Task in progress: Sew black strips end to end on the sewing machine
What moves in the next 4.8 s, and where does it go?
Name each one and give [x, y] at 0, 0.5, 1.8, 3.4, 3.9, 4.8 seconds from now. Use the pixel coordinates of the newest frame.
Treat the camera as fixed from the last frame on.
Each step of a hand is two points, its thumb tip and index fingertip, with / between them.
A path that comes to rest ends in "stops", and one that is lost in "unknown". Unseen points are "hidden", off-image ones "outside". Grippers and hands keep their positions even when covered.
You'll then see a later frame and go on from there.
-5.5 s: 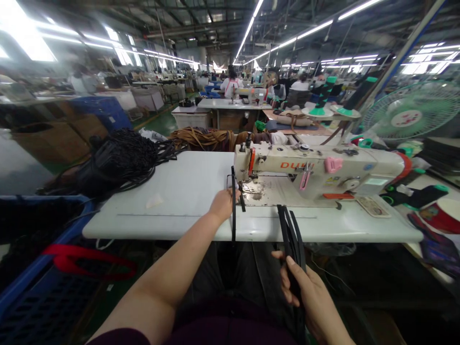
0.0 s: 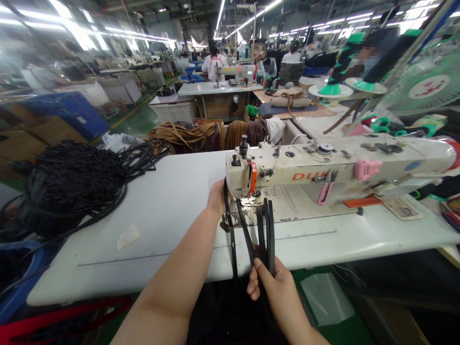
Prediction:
bunch of black strips: [266, 251] [269, 256] [274, 266] [262, 257] [263, 253] [268, 261]
left hand: [234, 186]/[236, 187] [238, 214]/[242, 210] [241, 219]/[244, 211] unknown
right hand: [252, 255]/[254, 252] [261, 260]/[255, 267] [263, 273]/[260, 274] [252, 259]/[254, 257] [251, 256]/[254, 255] [261, 263]/[258, 266]

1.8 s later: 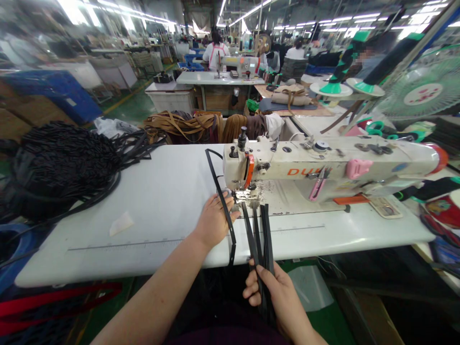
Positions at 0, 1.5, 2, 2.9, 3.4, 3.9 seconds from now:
bunch of black strips: [264, 255] [253, 247] [254, 243] [259, 250] [262, 256] [263, 255]
long joined black strip: [226, 211] hidden hidden [226, 223] [228, 224] [227, 220]
right hand: [254, 260]/[250, 262] [244, 248]/[245, 247] [243, 245]/[246, 245] [252, 252]/[249, 255] [254, 261]/[249, 260] [254, 262]/[251, 261]

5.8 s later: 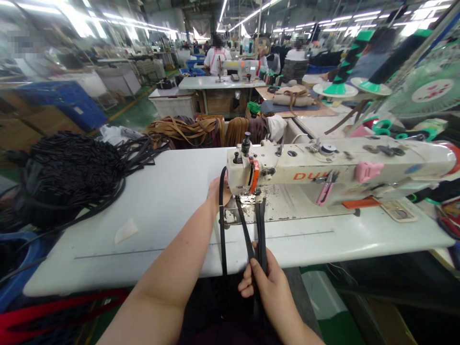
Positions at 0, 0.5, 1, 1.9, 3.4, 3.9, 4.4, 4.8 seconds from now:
bunch of black strips: [260, 249] [262, 252] [267, 260] [272, 262] [262, 251] [261, 248] [263, 248] [265, 251]
right hand: [249, 253]/[253, 245] [251, 253]/[254, 246] [268, 267]/[256, 272] [268, 269]/[261, 270] [251, 254]/[252, 247] [249, 249]/[251, 246] [251, 247]/[253, 244] [252, 253]/[253, 249]

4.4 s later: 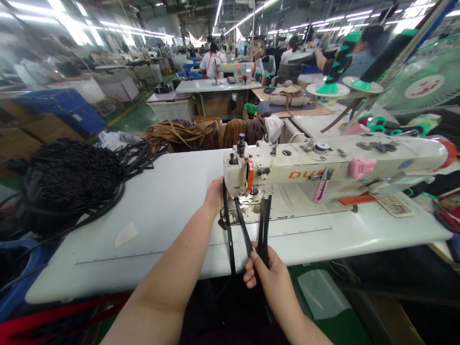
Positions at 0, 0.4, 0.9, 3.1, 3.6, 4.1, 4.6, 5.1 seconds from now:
bunch of black strips: [262, 247] [264, 250] [267, 256] [258, 253] [256, 249] [258, 249] [261, 255] [266, 261]
left hand: [231, 185]/[233, 187] [234, 208]/[239, 206] [236, 214]/[239, 207] unknown
right hand: [249, 247]/[252, 244] [251, 252]/[253, 249] [265, 263]/[256, 263] [250, 256]/[249, 253] [248, 251]/[247, 252] [248, 251]/[249, 252] [256, 256]/[251, 255] [265, 264]/[257, 271]

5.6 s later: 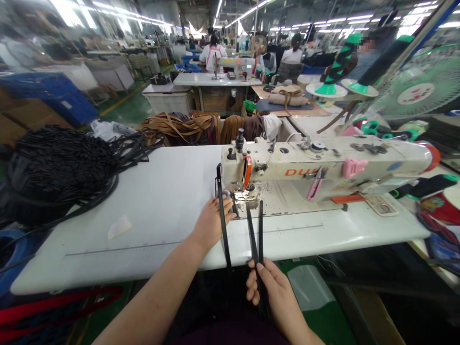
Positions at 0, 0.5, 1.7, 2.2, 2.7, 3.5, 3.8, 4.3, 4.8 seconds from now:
bunch of black strips: [259, 257] [257, 256] [251, 249] [250, 246] [250, 246] [258, 254] [255, 257] [252, 256] [253, 253]
right hand: [257, 259]/[249, 265] [255, 258]/[247, 264] [245, 250]/[247, 238] [244, 247]/[247, 239] [244, 247]/[246, 240] [258, 255]/[248, 265] [255, 258]/[250, 251] stops

